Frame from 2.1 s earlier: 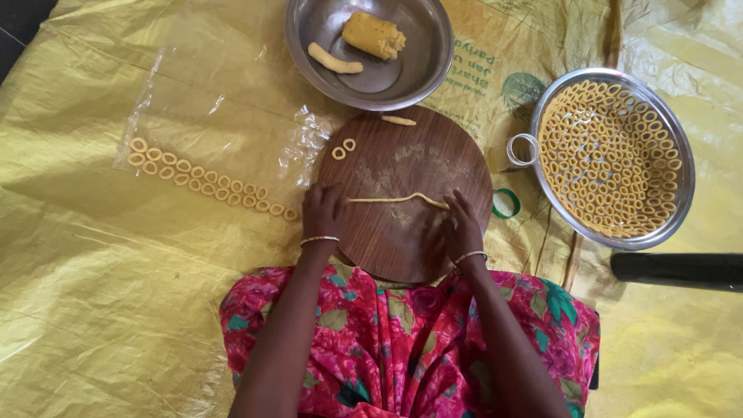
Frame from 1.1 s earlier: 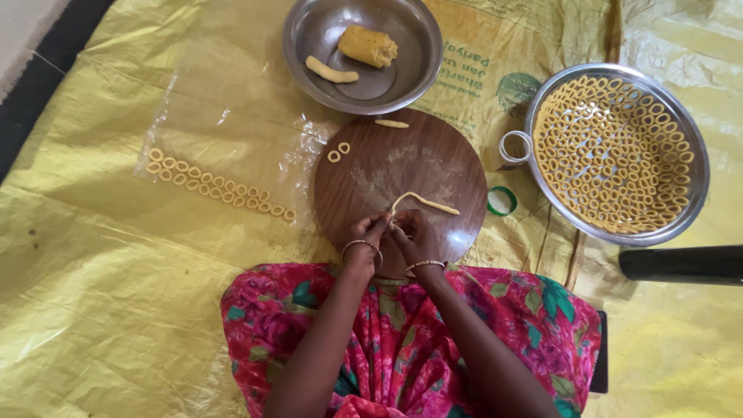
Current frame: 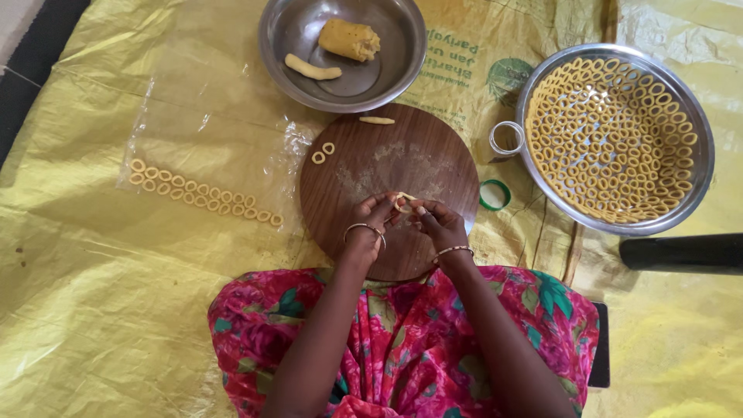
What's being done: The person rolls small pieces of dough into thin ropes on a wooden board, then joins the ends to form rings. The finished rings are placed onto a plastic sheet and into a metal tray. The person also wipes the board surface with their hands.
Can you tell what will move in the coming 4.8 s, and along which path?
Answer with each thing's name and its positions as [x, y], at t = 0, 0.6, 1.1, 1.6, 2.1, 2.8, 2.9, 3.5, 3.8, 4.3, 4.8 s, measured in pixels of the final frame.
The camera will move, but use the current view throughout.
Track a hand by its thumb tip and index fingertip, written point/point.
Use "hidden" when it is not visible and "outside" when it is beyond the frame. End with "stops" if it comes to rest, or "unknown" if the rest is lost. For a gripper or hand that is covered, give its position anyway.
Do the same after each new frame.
long thin dough rope: [407, 197] [403, 206] [406, 203] [407, 202] [411, 211] [424, 211] [422, 212] [400, 222] [399, 224] [392, 232] [405, 217]
small dough ring: hidden hidden hidden hidden hidden [380, 202] [383, 200] [413, 206] [415, 208] [409, 212] [355, 197]
left hand: [392, 198]/[395, 195] [391, 198]/[395, 197] [397, 203]/[400, 205] [400, 211]/[402, 210] [398, 213]/[400, 210] [378, 197]/[379, 193] [378, 195]/[380, 191] [405, 200]/[408, 198] [407, 204]/[408, 202] [400, 200]/[405, 200] [355, 194]/[351, 184]
right hand: [421, 210]/[414, 203] [420, 214]/[418, 205] [414, 216]/[419, 192] [411, 219]/[411, 190] [411, 213]/[414, 192] [403, 223]/[397, 213] [401, 224]/[397, 213] [418, 207]/[421, 195] [417, 209]/[422, 193] [417, 212]/[418, 196] [423, 211]/[425, 200]

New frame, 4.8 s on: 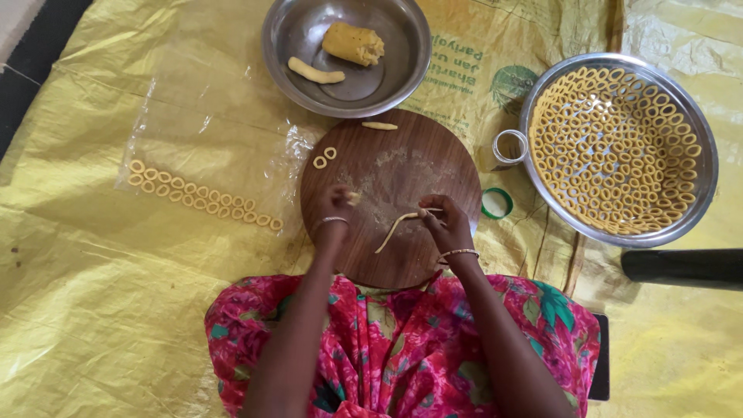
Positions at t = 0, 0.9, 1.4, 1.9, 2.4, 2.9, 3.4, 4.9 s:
long thin dough rope: [403, 218] [408, 210] [395, 213] [387, 209] [391, 214] [390, 200] [394, 202] [402, 201]
small dough ring: [353, 197] [313, 175] stops
left hand: [353, 194]/[349, 183] [387, 242]/[373, 227] [358, 215]/[356, 210] [351, 214]/[342, 201] [373, 226]/[329, 196] [379, 247]/[329, 196] stops
right hand: [421, 212]/[424, 201] [440, 219]/[432, 203] [435, 218]/[430, 208] [383, 235]/[391, 200] [394, 239]/[400, 210] [391, 214]/[403, 182] [396, 214]/[407, 183] [413, 210]/[426, 177]

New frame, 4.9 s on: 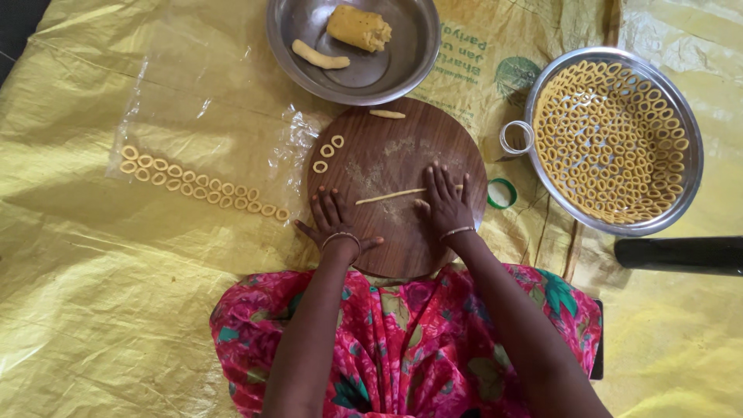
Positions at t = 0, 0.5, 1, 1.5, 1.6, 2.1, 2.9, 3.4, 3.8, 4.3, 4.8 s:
long thin dough rope: [409, 193] [411, 195] [414, 199] [417, 190] [417, 190] [420, 192] [426, 192] [434, 198] [456, 203] [456, 204] [463, 207]
left hand: [382, 244]/[332, 189] [380, 243]/[331, 188] [380, 243]/[331, 187] [378, 233]/[330, 182] [371, 214]/[337, 177] [372, 201]/[366, 195] [389, 202]/[393, 212] [401, 199]/[405, 201] [414, 204]/[413, 204] [417, 212]/[415, 209] [393, 204]/[389, 198]
right hand: [417, 202]/[430, 169] [421, 206]/[436, 171] [430, 214]/[444, 182] [480, 199]/[477, 180] [477, 204]/[474, 190] [418, 224]/[413, 214] [403, 230]/[402, 218] [429, 211]/[424, 206] [429, 212]/[430, 205] [429, 216]/[426, 206] [427, 221]/[422, 212]

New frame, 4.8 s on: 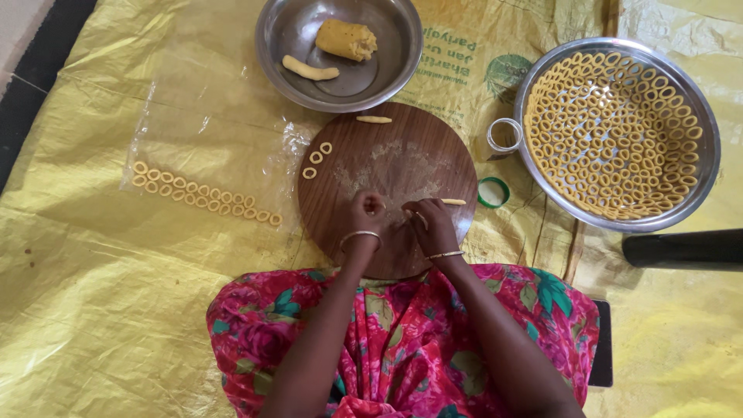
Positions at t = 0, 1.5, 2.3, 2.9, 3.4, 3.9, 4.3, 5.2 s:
long thin dough rope: [445, 201] [446, 199] [430, 196] [435, 196] [418, 192] [409, 194] stops
small dough ring: [376, 206] [401, 211] [316, 187] stops
left hand: [383, 202]/[379, 196] [393, 204]/[394, 201] [311, 187]/[306, 178] [365, 209]/[372, 210] [403, 193]/[401, 189] [403, 189]/[407, 186] [403, 193]/[404, 186] [403, 201]/[405, 181]
right hand: [411, 217]/[406, 208] [408, 208]/[409, 196] [404, 226]/[395, 214] [395, 214]/[393, 205] [415, 210]/[419, 204] [420, 202]/[420, 197] [415, 204]/[421, 196] [413, 212]/[412, 197]

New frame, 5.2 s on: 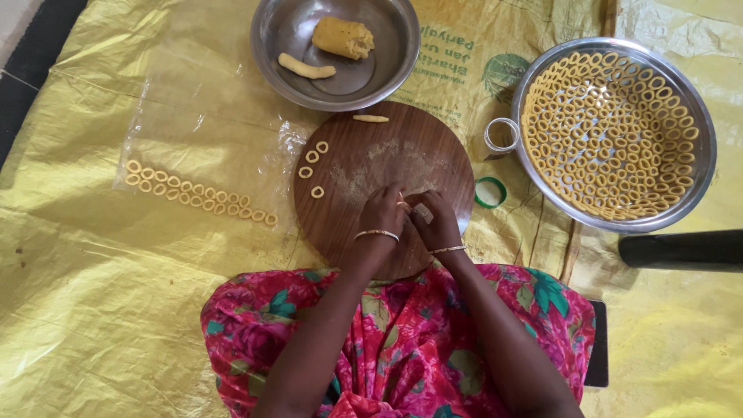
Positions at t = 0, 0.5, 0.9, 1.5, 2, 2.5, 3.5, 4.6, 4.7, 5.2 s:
long thin dough rope: [409, 201] [403, 209] [399, 215] [396, 218] hidden hidden [415, 206] [398, 200] [399, 195] [405, 206]
small dough ring: hidden [379, 198] [391, 203] [401, 209] [402, 211] [398, 214] [313, 199] stops
left hand: [401, 204]/[402, 183] [378, 192]/[378, 185] [388, 198]/[389, 193] [400, 200]/[400, 196] [396, 204]/[398, 196] [399, 208]/[396, 196] [375, 217]/[373, 204] [357, 225]/[357, 218] [358, 222]/[359, 216] [351, 206]/[350, 197]
right hand: [411, 215]/[409, 200] [427, 198]/[424, 187] [404, 206]/[405, 195] [410, 208]/[412, 192] [411, 209]/[411, 193] [412, 208]/[412, 195] [441, 206]/[432, 188] [410, 216]/[413, 189] [417, 209]/[414, 186] [422, 207]/[423, 197]

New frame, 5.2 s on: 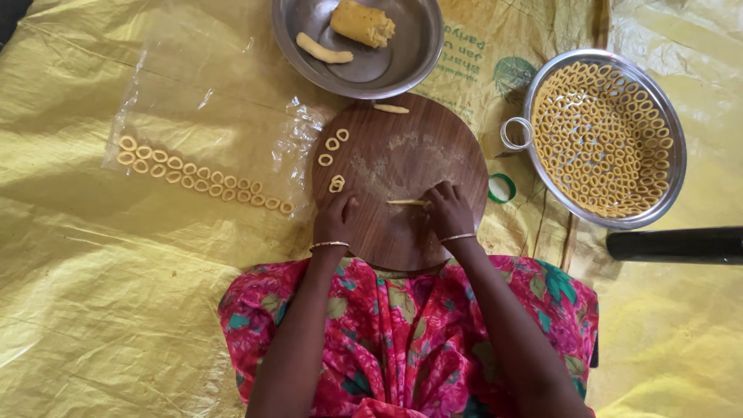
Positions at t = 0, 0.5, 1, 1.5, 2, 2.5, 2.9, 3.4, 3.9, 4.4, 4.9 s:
long thin dough rope: [410, 202] [412, 198] [414, 203] [416, 208] [415, 194] [404, 186] [410, 192] [421, 180] [411, 166] [415, 172] [414, 182]
left hand: [355, 199]/[354, 190] [339, 186]/[329, 177] [320, 193]/[311, 181] [320, 192]/[314, 182] [321, 190]/[317, 181] [322, 190]/[318, 180] [328, 191]/[321, 182] stops
right hand: [428, 204]/[429, 193] [420, 202]/[416, 189] [380, 175]/[402, 142] [398, 248]/[407, 211] [385, 219]/[401, 183] [395, 197]/[407, 162] [407, 223]/[421, 186] [439, 195]/[444, 162] [397, 184]/[409, 155] [392, 194]/[406, 162] [384, 211]/[397, 178]

